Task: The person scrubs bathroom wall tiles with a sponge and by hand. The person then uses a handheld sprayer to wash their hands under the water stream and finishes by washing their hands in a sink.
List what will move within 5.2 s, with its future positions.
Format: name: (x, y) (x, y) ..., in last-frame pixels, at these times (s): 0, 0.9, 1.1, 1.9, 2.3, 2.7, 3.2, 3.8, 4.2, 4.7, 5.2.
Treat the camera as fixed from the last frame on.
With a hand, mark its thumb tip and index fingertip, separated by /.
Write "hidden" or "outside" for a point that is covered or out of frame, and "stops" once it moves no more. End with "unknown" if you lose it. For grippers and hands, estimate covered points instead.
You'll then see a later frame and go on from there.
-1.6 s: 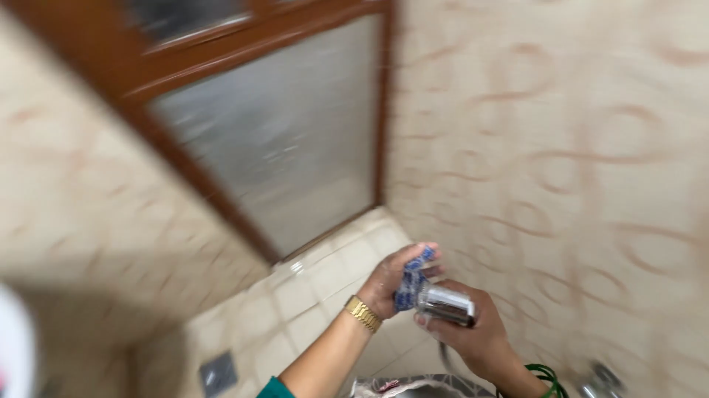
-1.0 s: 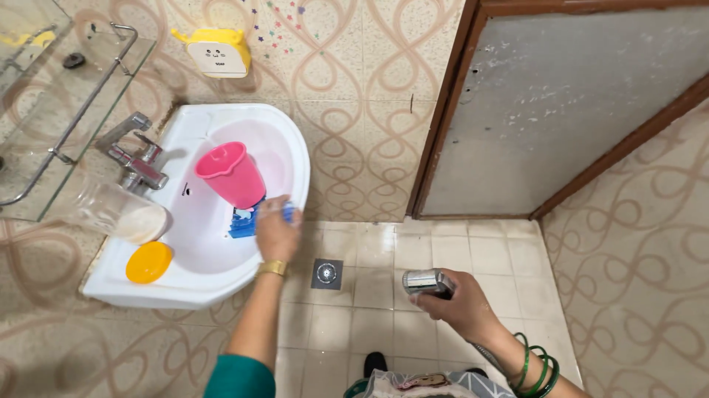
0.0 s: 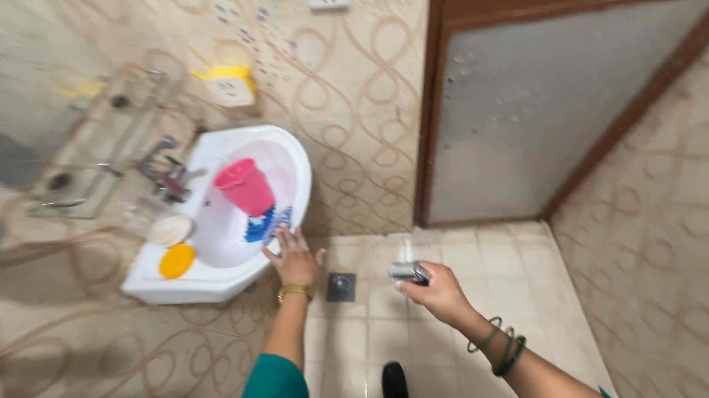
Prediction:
chrome handheld sprayer: (411, 273) (465, 286) (516, 297) (559, 397) outside outside outside (704, 226) (681, 294) (648, 314) (629, 358)
left hand: (321, 249)/(293, 225) (441, 295)/(432, 266) (518, 337)/(512, 290) outside/(599, 366) outside/(643, 391) outside outside outside outside outside outside/(706, 373)
right hand: (396, 286)/(398, 279) (446, 294)/(457, 282) (491, 304)/(511, 283) outside/(558, 363) outside outside/(666, 393) (706, 369)/(677, 288) outside/(660, 232) (693, 345)/(669, 267) (662, 377)/(637, 308) (646, 393)/(628, 320)

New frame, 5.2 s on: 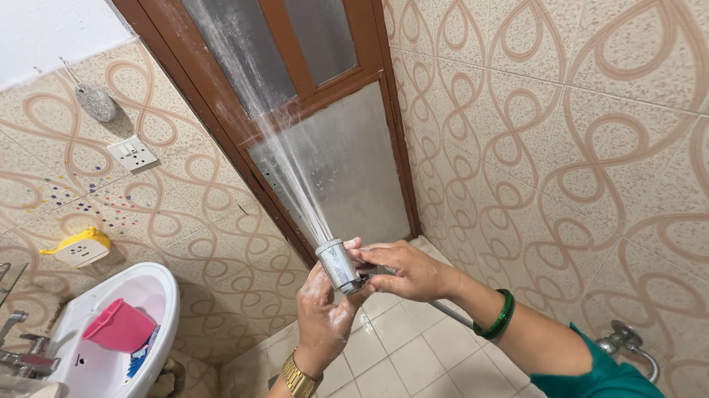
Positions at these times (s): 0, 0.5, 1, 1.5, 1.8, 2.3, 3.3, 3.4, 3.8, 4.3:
chrome handheld sprayer: (341, 269) (336, 279) (345, 280) (353, 271) (360, 275) (393, 279) (357, 303) (357, 303) (367, 254) (408, 248)
left hand: (375, 283)/(361, 256) (370, 291)/(355, 266) (376, 298)/(362, 272) (384, 292)/(372, 264) (396, 296)/(384, 267) (419, 300)/(414, 264) (399, 310)/(389, 283) (400, 309)/(388, 283) (398, 280)/(392, 257) (432, 278)/(424, 260)
right hand: (370, 288)/(353, 253) (364, 299)/(342, 264) (371, 307)/(358, 284) (380, 300)/(364, 278) (387, 298)/(373, 268) (413, 289)/(404, 254) (391, 311)/(363, 276) (391, 311)/(363, 276) (390, 289)/(381, 270) (434, 278)/(412, 273)

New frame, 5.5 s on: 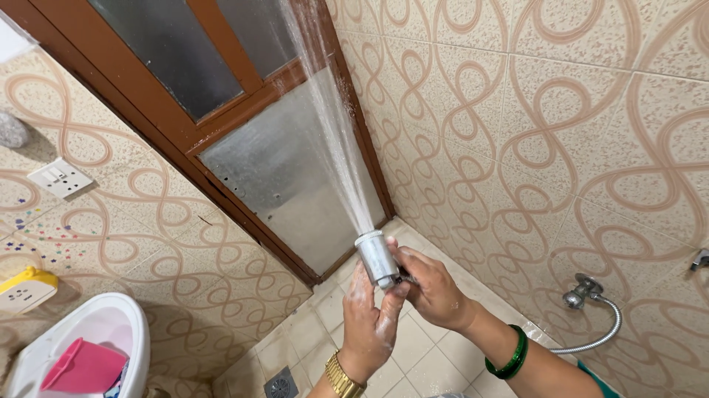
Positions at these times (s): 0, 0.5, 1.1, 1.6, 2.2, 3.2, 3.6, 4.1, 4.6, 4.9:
chrome handheld sprayer: (379, 262) (367, 263) (392, 251) (398, 267) (411, 261) (383, 239) (383, 245) (352, 253) (365, 251) (378, 245)
left hand: (406, 284)/(391, 245) (396, 285)/(386, 254) (411, 275)/(409, 253) (419, 290)/(413, 258) (425, 291)/(425, 253) (401, 271)/(399, 259) (399, 275)/(394, 262) (379, 277)/(375, 266) (388, 271)/(391, 273) (399, 269)/(400, 269)
right hand: (390, 282)/(386, 251) (383, 291)/(381, 257) (402, 285)/(401, 259) (420, 299)/(405, 259) (424, 297)/(417, 268) (397, 268)/(391, 271) (399, 268)/(387, 272) (376, 269)/(367, 283) (387, 263)/(380, 278) (400, 258)/(394, 273)

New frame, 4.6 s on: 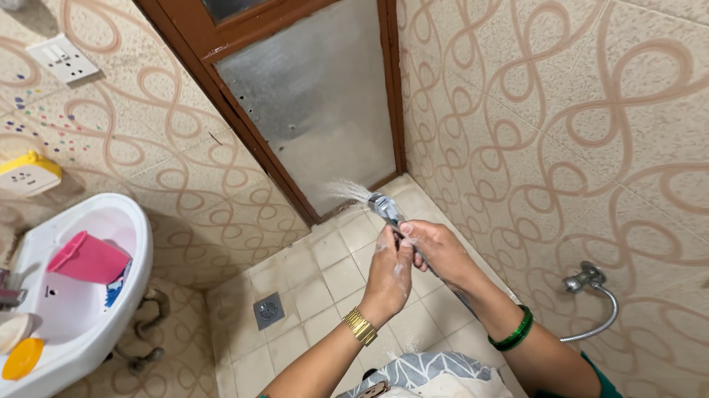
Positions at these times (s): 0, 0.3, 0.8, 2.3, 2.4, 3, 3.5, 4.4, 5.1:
chrome handheld sprayer: (387, 210) (402, 206) (400, 207) (470, 206) (464, 204) (432, 190) (402, 169) (359, 139) (376, 148)
left hand: (409, 235)/(411, 237) (422, 235)/(421, 236) (423, 239)/(424, 235) (470, 275)/(457, 223) (466, 273)/(453, 223) (442, 248)/(436, 209) (419, 219)/(415, 187) (387, 186)/(378, 159) (405, 195)/(385, 168)
right hand: (407, 227)/(396, 240) (423, 224)/(411, 238) (421, 225)/(412, 240) (490, 240)/(468, 241) (487, 239)/(464, 243) (455, 218)/(436, 225) (422, 194)/(409, 203) (380, 161)/(373, 176) (402, 171)/(382, 184)

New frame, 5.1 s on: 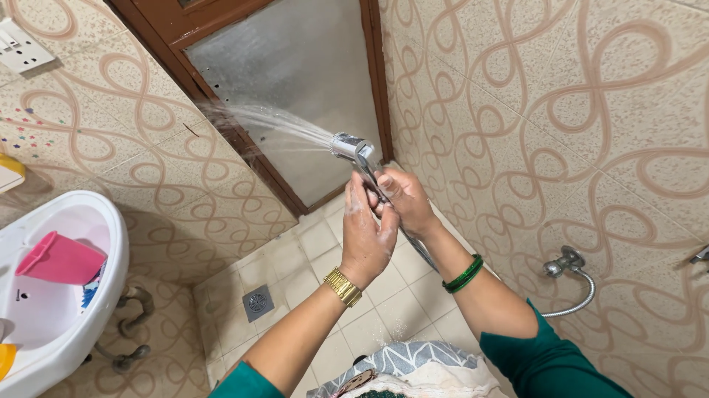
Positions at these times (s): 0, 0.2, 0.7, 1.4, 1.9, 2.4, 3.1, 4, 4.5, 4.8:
chrome handheld sprayer: (358, 151) (356, 162) (379, 180) (413, 184) (369, 247) (345, 256) (349, 264) (442, 245) (396, 260) (414, 256)
left hand: (391, 204)/(369, 173) (391, 209)/(375, 181) (408, 221)/(402, 200) (433, 235)/(431, 208) (378, 270)/(384, 250) (307, 296)/(318, 282) (278, 288)/(289, 279) (404, 246)/(414, 240) (381, 265)/(386, 257) (364, 272)/(374, 259)
right hand: (386, 178)/(366, 190) (381, 183)/(365, 196) (398, 196)/(392, 211) (428, 205)/(422, 219) (386, 263)/(379, 265) (354, 273)/(351, 276) (347, 282)/(349, 280) (431, 265)/(434, 259) (428, 275)/(395, 272) (436, 269)/(393, 263)

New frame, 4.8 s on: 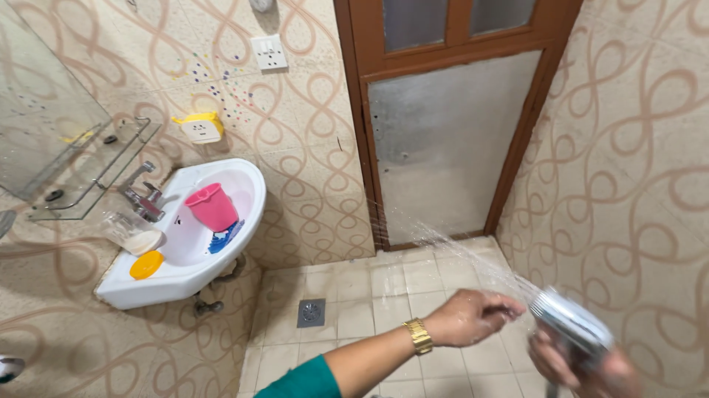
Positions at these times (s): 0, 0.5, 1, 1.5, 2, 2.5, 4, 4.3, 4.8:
chrome handheld sprayer: (573, 326) (514, 255) (462, 233) (504, 355) (488, 362) (483, 385) (497, 373) (483, 383) (459, 362)
left hand: (506, 321)/(518, 313) (517, 296)/(515, 270) (506, 261)/(471, 235) (600, 381)/(517, 297) (566, 370)/(481, 309) (558, 382)/(481, 333) (561, 372)/(492, 324) (545, 375)/(478, 334) (509, 357)/(446, 324)
right hand: (604, 348)/(539, 326) (561, 280)/(499, 275) (507, 255)/(452, 249) (549, 384)/(500, 311) (512, 390)/(508, 329) outside/(500, 353) (521, 390)/(521, 340) outside/(506, 349) (511, 383)/(491, 334)

